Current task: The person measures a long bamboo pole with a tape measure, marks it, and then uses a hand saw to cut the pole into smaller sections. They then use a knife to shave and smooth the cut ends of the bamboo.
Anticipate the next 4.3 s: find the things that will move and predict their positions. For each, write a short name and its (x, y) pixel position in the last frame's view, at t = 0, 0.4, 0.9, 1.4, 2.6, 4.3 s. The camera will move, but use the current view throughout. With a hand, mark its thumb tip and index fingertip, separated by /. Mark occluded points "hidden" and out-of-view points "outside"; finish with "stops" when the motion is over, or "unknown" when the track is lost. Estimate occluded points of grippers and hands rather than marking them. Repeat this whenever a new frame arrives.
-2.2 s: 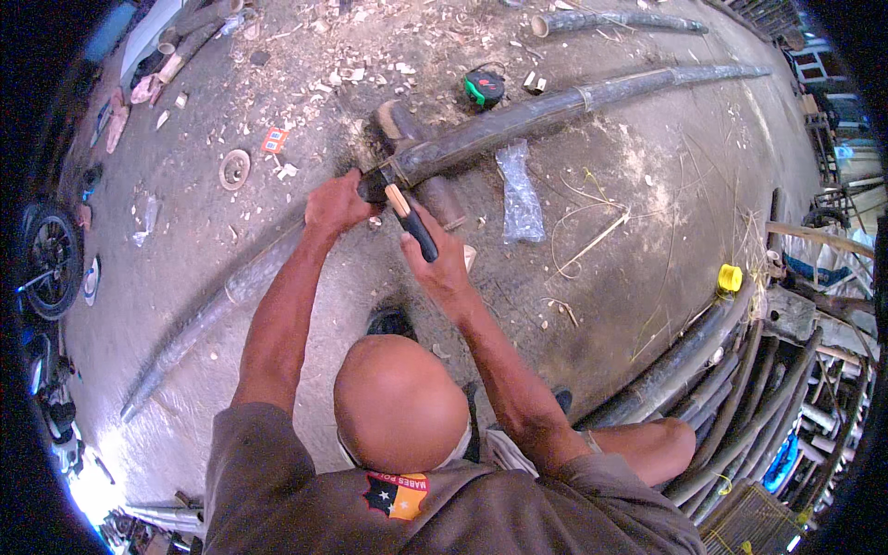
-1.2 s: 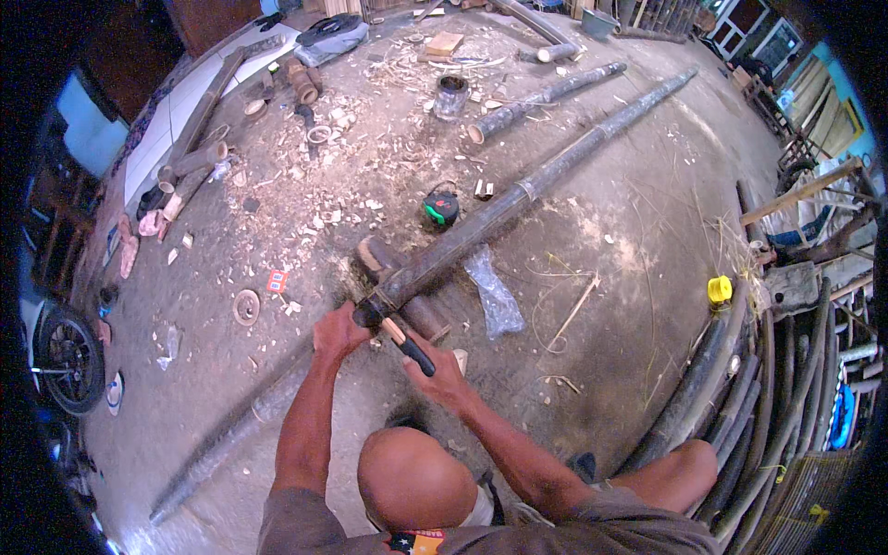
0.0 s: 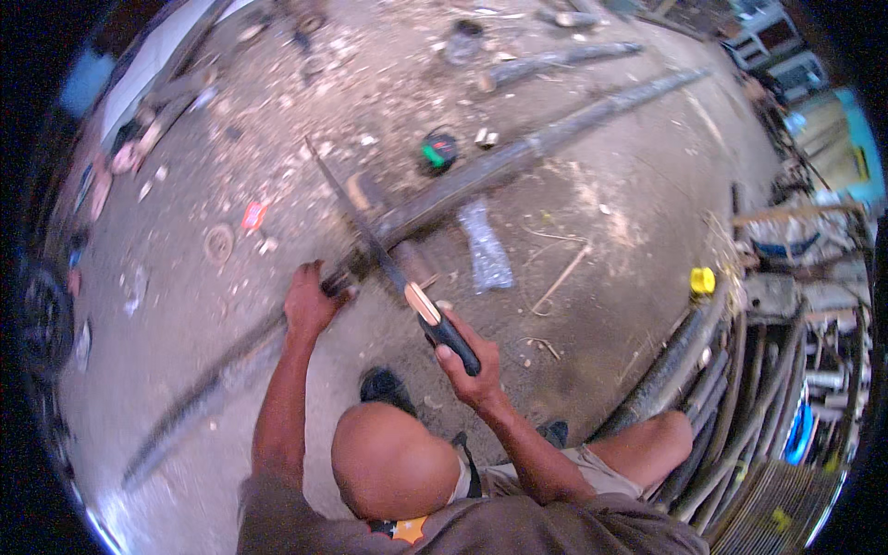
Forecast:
hand saw with black and orange handle: (393, 271) (608, 271) (646, 307) (584, 289) (570, 292) (570, 292)
long dark bamboo pole: (534, 146) (543, 144) (543, 142) (547, 151) (684, 223) (646, 131)
medium-length dark bamboo section: (229, 375) (353, 350) (353, 350) (353, 350) (353, 350) (249, 401)
short brown notched bamboo block: (391, 230) (391, 230) (391, 230) (391, 230) (393, 240) (358, 180)
left hand: (352, 293)/(322, 264) (394, 244)/(374, 211) (387, 256)/(375, 215) (388, 257)/(375, 217) (406, 287)/(399, 261) (299, 364)/(278, 352)
right hand: (440, 345)/(448, 308) (633, 349)/(642, 323) (657, 345)/(662, 335) (522, 339)/(554, 313) (612, 338)/(619, 351) (577, 238)/(587, 230)

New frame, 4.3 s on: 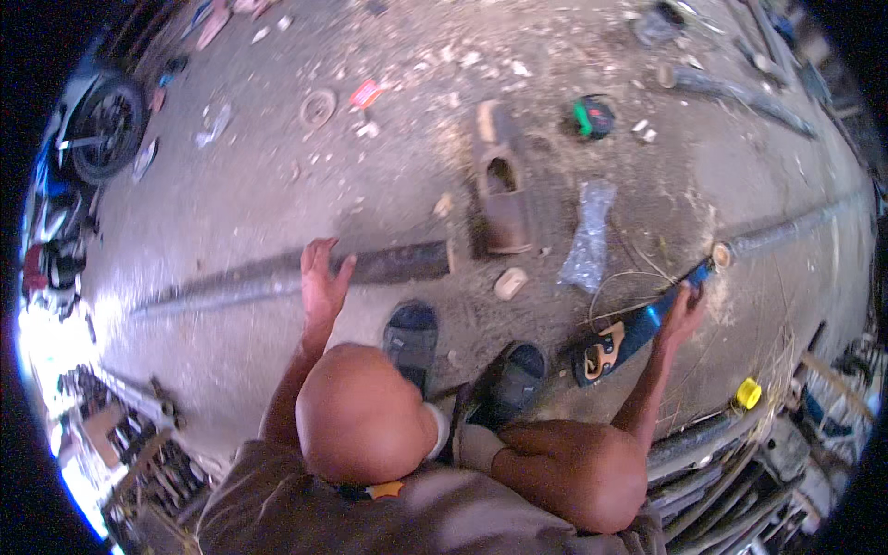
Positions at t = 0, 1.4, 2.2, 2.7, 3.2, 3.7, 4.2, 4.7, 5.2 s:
medium-length dark bamboo section: (284, 275) (327, 174) (368, 143) (391, 136) (438, 139) (690, 229) stops
large knife with wooden handle: hidden hidden hidden hidden hidden hidden (742, 439) (741, 438) (725, 486)
small pale bamboo chip: (509, 283) (527, 286) (588, 295) (626, 301) stops
left hand: (355, 256)/(338, 235) (345, 194)/(327, 154) (325, 189)/(315, 160) (342, 182)/(332, 157) (391, 180)/(391, 136) (693, 355)/(718, 335) unknown
right hand: (687, 280)/(699, 277) (515, 302)/(526, 274) (581, 222)/(588, 224) (685, 339)/(696, 341) (647, 458)/(658, 469) (709, 447)/(712, 454) (739, 428)/(749, 433) (741, 426)/(744, 426) (720, 489)/(718, 491)

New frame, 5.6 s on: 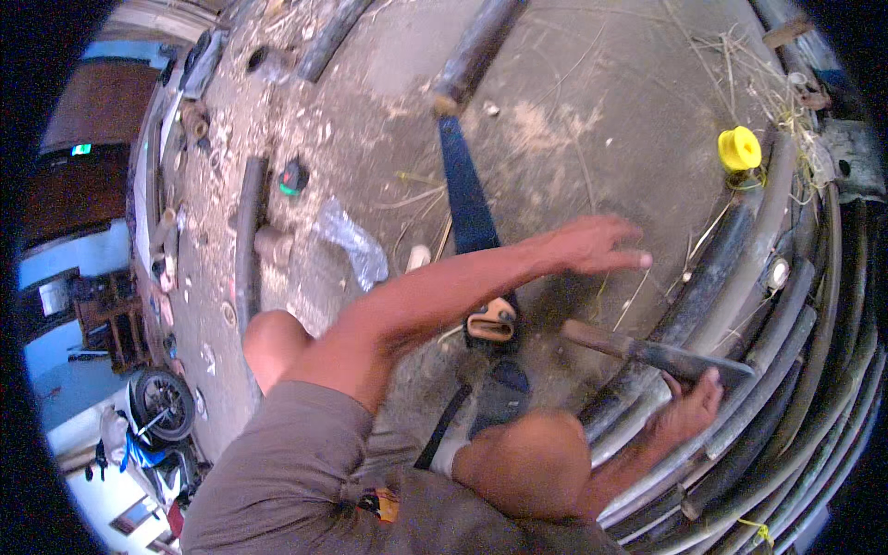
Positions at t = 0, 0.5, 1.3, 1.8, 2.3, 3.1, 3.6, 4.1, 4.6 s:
medium-length dark bamboo section: (248, 284) (248, 284) (269, 358) (286, 335) (286, 340) stops
large knife with wooden handle: (659, 357) (402, 208) (351, 265) (257, 261) (270, 290) (274, 294) (274, 284) (272, 277) (267, 262)
left hand: (641, 268)/(631, 232) (389, 270)/(395, 257) (277, 368)/(254, 356) (286, 343)/(275, 335) (290, 347)/(271, 338) stops
right hand: (717, 371)/(703, 367) (440, 246)/(444, 228) (362, 296)/(376, 283) (280, 277)/(292, 261) (281, 277)/(287, 259) (278, 273)/(289, 257) stops

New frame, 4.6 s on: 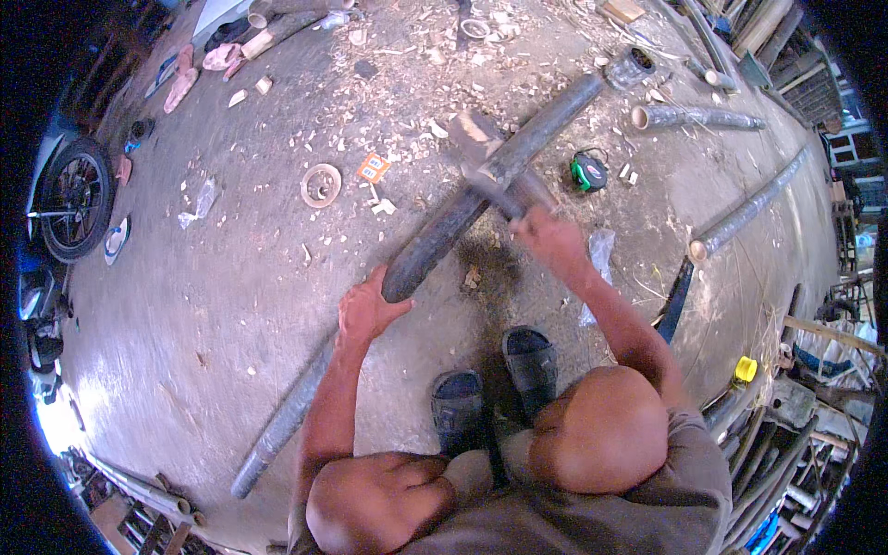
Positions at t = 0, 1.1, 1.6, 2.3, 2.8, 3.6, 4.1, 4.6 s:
large knife with wooden handle: (505, 203) (509, 186) (511, 186) (476, 221) (507, 186) (526, 176) (530, 166) (520, 183)
right hand: (518, 224)/(537, 223) (518, 224)/(540, 221) (514, 226)/(535, 225) (512, 227)/(535, 220) (523, 218)/(545, 216) (531, 206)/(552, 207) (520, 212)/(541, 213) (518, 217)/(540, 216)

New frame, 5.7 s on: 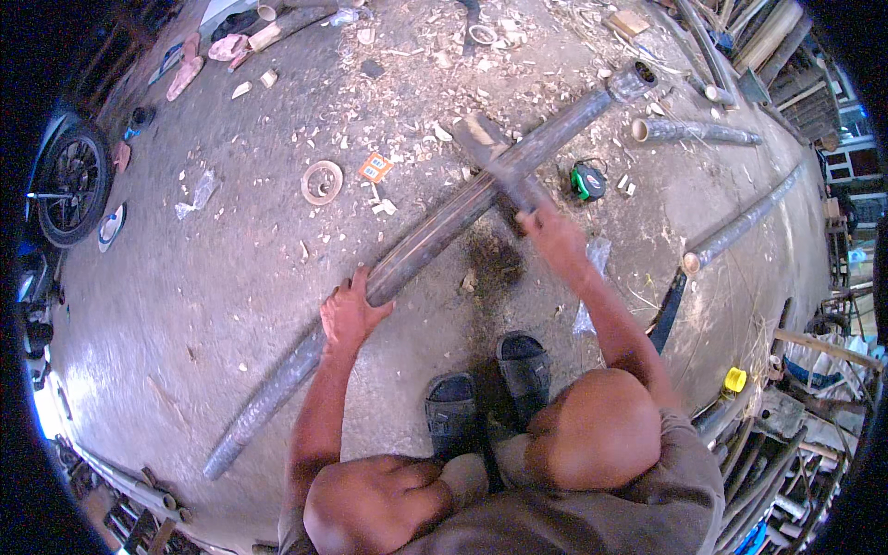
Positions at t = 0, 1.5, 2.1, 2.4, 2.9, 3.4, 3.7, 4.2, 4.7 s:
medium-length dark bamboo section: (377, 284) (375, 282) (364, 288) (385, 274) (422, 253) (425, 288) (435, 265) stops
large knife with wooden handle: (516, 190) (517, 188) (574, 172) (543, 257) (519, 238) (498, 232) (482, 229) (490, 205) (507, 198)
left hand: (390, 306)/(361, 269) (391, 308)/(361, 268) (377, 315)/(347, 279) (385, 306)/(355, 277) (424, 281)/(395, 229) (394, 370)/(358, 341) (411, 337)/(377, 308) stops
right hand: (517, 223)/(538, 226) (519, 222)/(536, 217) (554, 205)/(562, 211) (521, 269)/(530, 264) (512, 274)/(522, 268) (507, 265)/(506, 268) (492, 244)/(490, 258) (495, 221)/(494, 245) (495, 232)/(499, 253)

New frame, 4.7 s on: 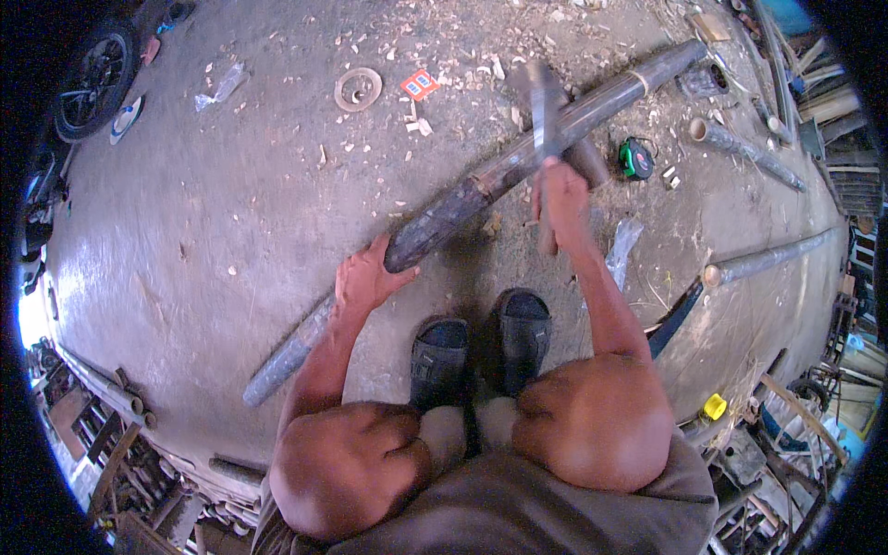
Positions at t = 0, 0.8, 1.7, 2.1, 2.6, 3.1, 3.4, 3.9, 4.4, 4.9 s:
medium-length dark bamboo section: (455, 205) (452, 211) (448, 213) (442, 215) (464, 212) (460, 210) (464, 212) (474, 212) (467, 211) (464, 214)
large knife with wooden handle: (545, 150) (551, 160) (483, 193) (486, 190) (505, 196) (539, 163) (542, 163) (477, 239) (487, 225) (533, 193)
left hand: (414, 273)/(383, 239) (407, 285)/(378, 250) (407, 281)/(378, 246) (403, 283)/(376, 248) (431, 274)/(397, 239) stops
right hand: (524, 181)/(523, 204) (502, 204)/(510, 225) (512, 193)/(509, 221) (501, 201)/(497, 225) (509, 241)/(532, 227) (529, 230)/(551, 220) (527, 222)/(549, 218) (500, 245)/(519, 236) (509, 243)/(533, 238) (515, 230)/(536, 227)

